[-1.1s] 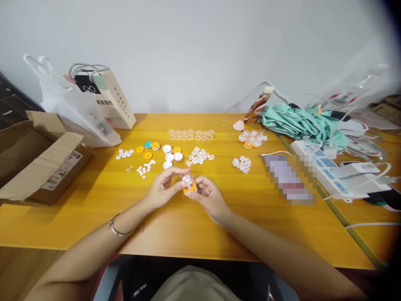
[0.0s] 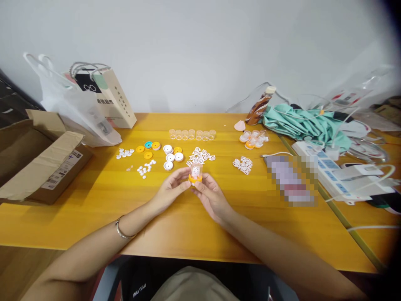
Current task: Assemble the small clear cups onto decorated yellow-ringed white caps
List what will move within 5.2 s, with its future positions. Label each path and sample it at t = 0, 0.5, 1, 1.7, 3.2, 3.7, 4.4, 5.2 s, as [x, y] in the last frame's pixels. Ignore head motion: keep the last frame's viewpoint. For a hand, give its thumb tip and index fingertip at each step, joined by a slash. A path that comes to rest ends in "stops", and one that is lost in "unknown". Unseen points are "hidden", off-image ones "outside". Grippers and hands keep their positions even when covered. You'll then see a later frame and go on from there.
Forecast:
clear cup with yellow-ringed white cap: [195, 176] [195, 181] [194, 188] [186, 179] [189, 177] [187, 184] stops
left hand: [190, 183]/[192, 169] [194, 188]/[195, 178] [190, 187]/[194, 186] [188, 185]/[187, 177] [183, 178]/[186, 173] [185, 184]/[186, 172] [178, 179]/[187, 171] [182, 182]/[185, 163]
right hand: [196, 183]/[198, 179] [194, 183]/[199, 177] [199, 187]/[192, 187] [191, 180]/[191, 173] [187, 186]/[186, 176] [185, 194]/[182, 190] [187, 192]/[180, 190] [189, 191]/[182, 184]

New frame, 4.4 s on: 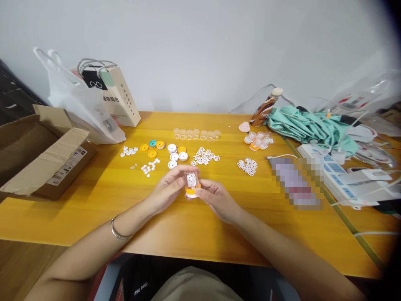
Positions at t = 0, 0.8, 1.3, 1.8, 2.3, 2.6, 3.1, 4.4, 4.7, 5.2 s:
left hand: [186, 179]/[195, 171] [190, 182]/[192, 163] [189, 185]/[195, 165] [184, 174]/[197, 168] [189, 177]/[199, 174] [188, 176]/[200, 173] [192, 182]/[202, 176] [194, 194]/[204, 186] stops
right hand: [195, 192]/[187, 190] [196, 191]/[189, 183] [195, 190]/[190, 182] [196, 189]/[192, 183] [199, 186]/[192, 184] [197, 186]/[192, 184] [199, 184]/[192, 186] [199, 194]/[192, 183] [201, 187]/[189, 193] [201, 189]/[191, 193]

